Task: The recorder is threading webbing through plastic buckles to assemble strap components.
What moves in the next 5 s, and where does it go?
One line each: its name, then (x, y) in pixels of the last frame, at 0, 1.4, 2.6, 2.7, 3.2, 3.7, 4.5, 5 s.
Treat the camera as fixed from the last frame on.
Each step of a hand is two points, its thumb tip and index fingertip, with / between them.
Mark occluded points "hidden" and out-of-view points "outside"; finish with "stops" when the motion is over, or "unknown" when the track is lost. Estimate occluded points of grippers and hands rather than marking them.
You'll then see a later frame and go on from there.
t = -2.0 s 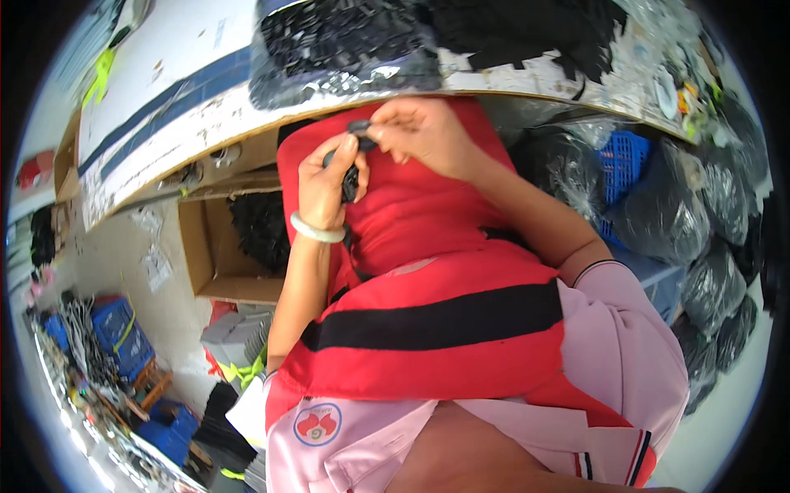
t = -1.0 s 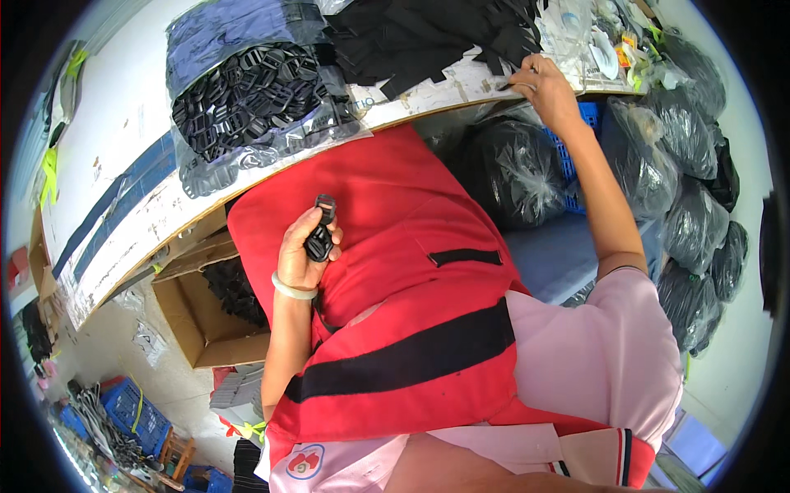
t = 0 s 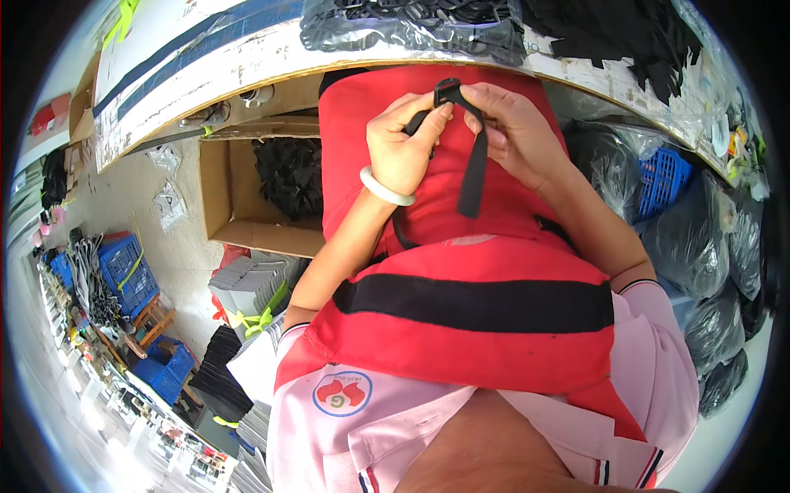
handful of black plastic buckles: (416, 123) (409, 144) (388, 176) (386, 177) (272, 239) (221, 461) outside hidden
black webbing strip: (478, 145) (451, 123) (437, 138) (437, 139) hidden hidden hidden hidden
black plastic buckle: (447, 90) (437, 105) (441, 163) (441, 164) hidden hidden hidden hidden
left hand: (447, 112)/(449, 99) (428, 106)/(434, 109) (433, 169)/(435, 156) (431, 170)/(434, 158) (267, 204)/(272, 193) (234, 412)/(198, 459) outside unknown
right hand: (471, 91)/(463, 105) (465, 108)/(455, 101) (451, 120)/(448, 122) (448, 120)/(448, 120) (406, 164)/(396, 157) (741, 144)/(742, 133) unknown

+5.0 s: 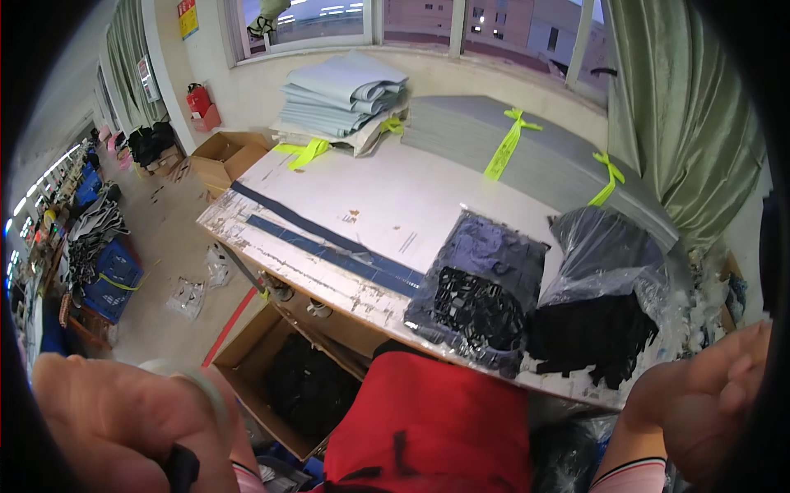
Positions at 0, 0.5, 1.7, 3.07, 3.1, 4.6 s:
handful of black plastic buckles: (180, 468) (441, 382) (436, 408) (435, 392) (434, 392) (425, 397)
black webbing strip: hidden hidden hidden (477, 408) (476, 408) (448, 418)
black plastic buckle: hidden hidden (458, 397) (461, 382) (460, 380) (449, 407)
left hand: (184, 468)/(159, 350) (447, 349)/(459, 341) (454, 393)/(459, 396) (454, 393)/(454, 382) (454, 392)/(454, 382) (443, 415)/(450, 405)
right hand: (690, 446)/(699, 428) (450, 372)/(453, 356) (576, 356)/(579, 351) (476, 387)/(470, 385) (475, 387)/(470, 383) (459, 401)/(455, 404)

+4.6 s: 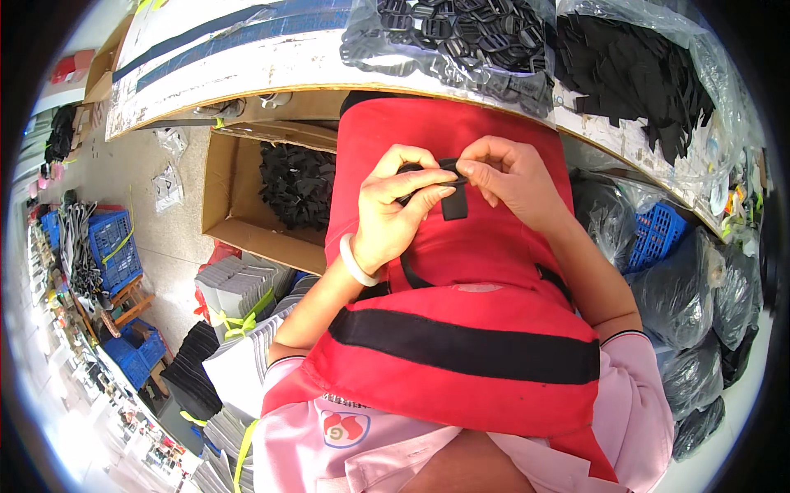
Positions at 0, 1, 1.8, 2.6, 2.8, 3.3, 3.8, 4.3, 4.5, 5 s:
handful of black plastic buckles: (409, 173) (330, 198) (405, 183) (397, 206) (391, 185) (398, 180) (391, 185) (407, 190) (391, 176) (387, 204)
black webbing strip: hidden hidden (487, 188) (475, 196) (469, 202) (463, 204) (464, 197) (440, 171) (440, 176) (429, 179)
black plastic buckle: hidden hidden (439, 166) (431, 168) (426, 176) (426, 160) (433, 161) (422, 156) (425, 157) (433, 193)
left hand: (446, 194)/(451, 178) (332, 184)/(329, 158) (436, 198)/(435, 148) (413, 176)/(423, 153) (427, 183)/(428, 163) (425, 173)/(422, 164) (421, 175)/(424, 164) (417, 155)/(424, 150) (422, 163)/(424, 153) (425, 200)/(430, 188)
right hand: (465, 166)/(460, 171) (585, 26)/(588, 14) (450, 161)/(447, 169) (442, 166)/(431, 179) (438, 167)/(430, 183) (443, 165)/(442, 179) (447, 156)/(428, 152) (448, 168)/(446, 165) (447, 172)/(454, 177) (443, 166)/(442, 166)

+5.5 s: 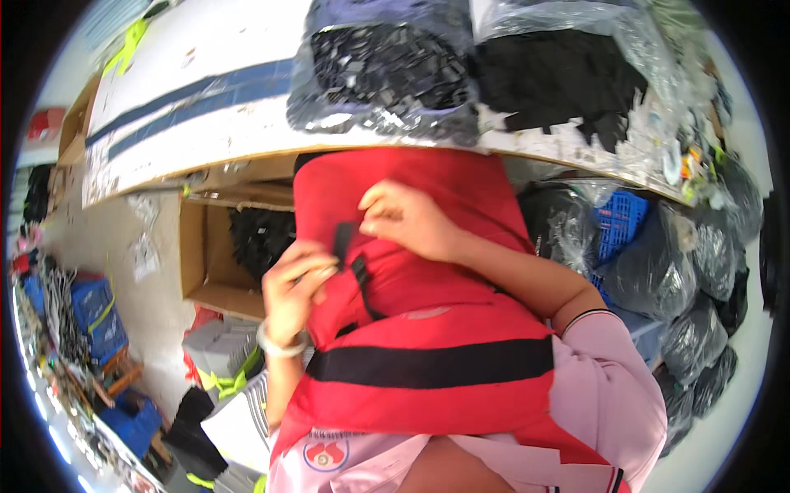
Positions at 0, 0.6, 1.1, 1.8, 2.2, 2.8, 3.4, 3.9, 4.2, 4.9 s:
handful of black plastic buckles: (324, 253) (306, 251) (346, 251) (351, 253) (356, 246) (356, 241) (335, 232) hidden hidden hidden
black webbing strip: hidden hidden (415, 242) (399, 238) (387, 233) (376, 211) (361, 200) (377, 215) (362, 230) hidden
black plastic buckle: hidden hidden (352, 218) (359, 222) (361, 215) (363, 204) (366, 203) (386, 231) (364, 251) hidden
left hand: (325, 270)/(329, 263) (302, 229)/(306, 212) (345, 216)/(361, 202) (347, 212)/(364, 211) (354, 212)/(367, 207) (351, 206)/(364, 201) (364, 214)/(364, 200) (379, 238)/(382, 227) (352, 259)/(360, 250) (306, 234)/(302, 219)
right hand: (371, 227)/(369, 212) (515, 52)/(515, 43) (384, 217)/(385, 226) (376, 211)/(368, 213) (376, 209)/(369, 201) (378, 210)/(373, 202) (381, 195)/(377, 193) (386, 197)/(384, 195) (374, 212)/(379, 202) (500, 45)/(501, 37)

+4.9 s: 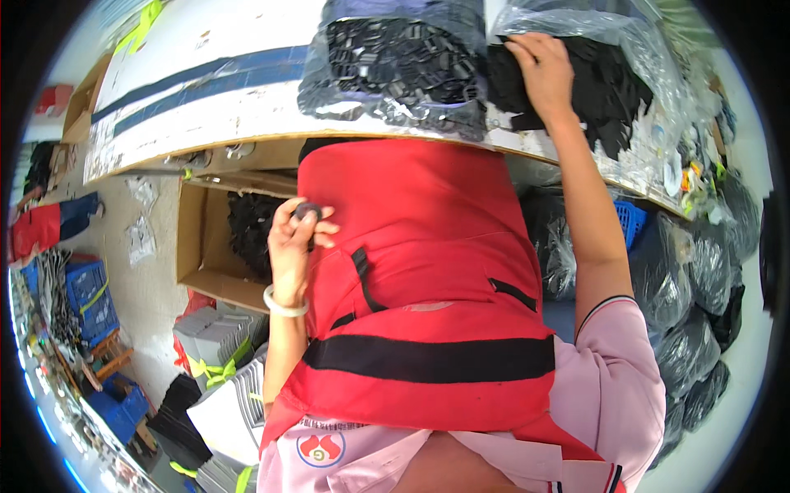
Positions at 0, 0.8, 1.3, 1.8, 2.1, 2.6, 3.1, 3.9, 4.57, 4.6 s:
black webbing strip: hidden hidden hidden hidden hidden (416, 229) (405, 228) (381, 201) (369, 196) (370, 198)
black plastic buckle: (307, 212) (346, 202) (354, 218) (357, 210) (351, 215) (352, 202) (360, 201) (366, 188) (373, 197) (374, 199)
left hand: (311, 215)/(309, 200) (336, 201)/(351, 200) (344, 208)/(354, 199) (349, 211)/(362, 190) (346, 219)/(357, 191) (344, 211)/(354, 183) (354, 205)/(369, 187) (361, 193)/(367, 185) (368, 210)/(366, 197) (368, 213)/(367, 200)
right hand: (516, 47)/(517, 40) (496, 53)/(499, 46) (500, 50)/(498, 41) (496, 57)/(496, 42) (501, 59)/(499, 45) (382, 195)/(385, 198) (371, 194)/(371, 200) (387, 198)/(390, 196) (387, 192)/(382, 188) (388, 191)/(382, 189)

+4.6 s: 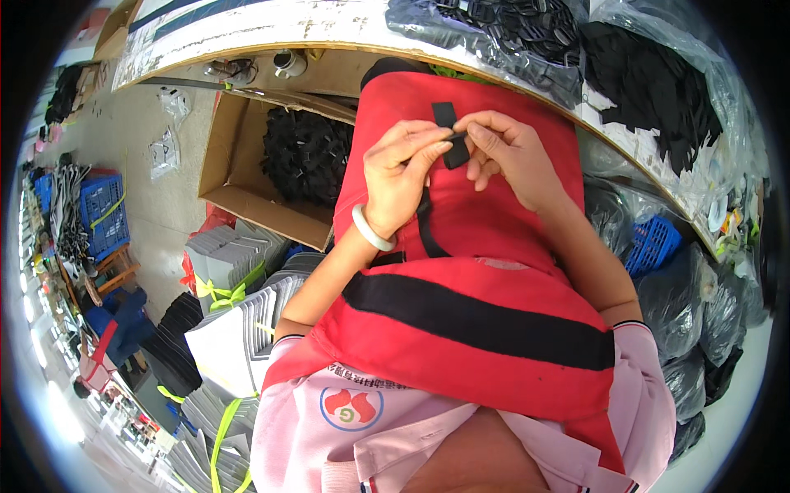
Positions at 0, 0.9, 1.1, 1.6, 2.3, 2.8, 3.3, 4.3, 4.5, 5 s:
black webbing strip: (451, 133) (436, 151) (330, 173) hidden hidden hidden hidden hidden hidden hidden
black plastic buckle: (454, 136) (431, 176) hidden hidden hidden hidden hidden hidden hidden hidden
black webbing strip: hidden hidden hidden hidden (466, 175) (483, 192) (508, 175) (509, 171) (495, 161) (486, 154)
black plastic buckle: hidden hidden hidden (395, 136) (436, 106) (477, 98) (479, 121) (475, 127) (471, 123) (464, 129)
left hand: (444, 148)/(447, 134) (414, 179)/(424, 174) (297, 181)/(298, 168) (401, 144)/(400, 120) (429, 143)/(434, 138) (471, 111)/(472, 100) (477, 115)/(479, 118) (469, 138)/(470, 133) (461, 140)/(463, 127) (453, 126)/(465, 128)
right hand: (474, 130)/(464, 127) (455, 136)/(461, 125) (517, 117)/(518, 99) (587, 35)/(579, 22) (444, 143)/(444, 158) (465, 171)/(467, 176) (500, 150)/(499, 153) (493, 133)/(487, 140) (491, 127)/(479, 127) (499, 129)/(493, 124)

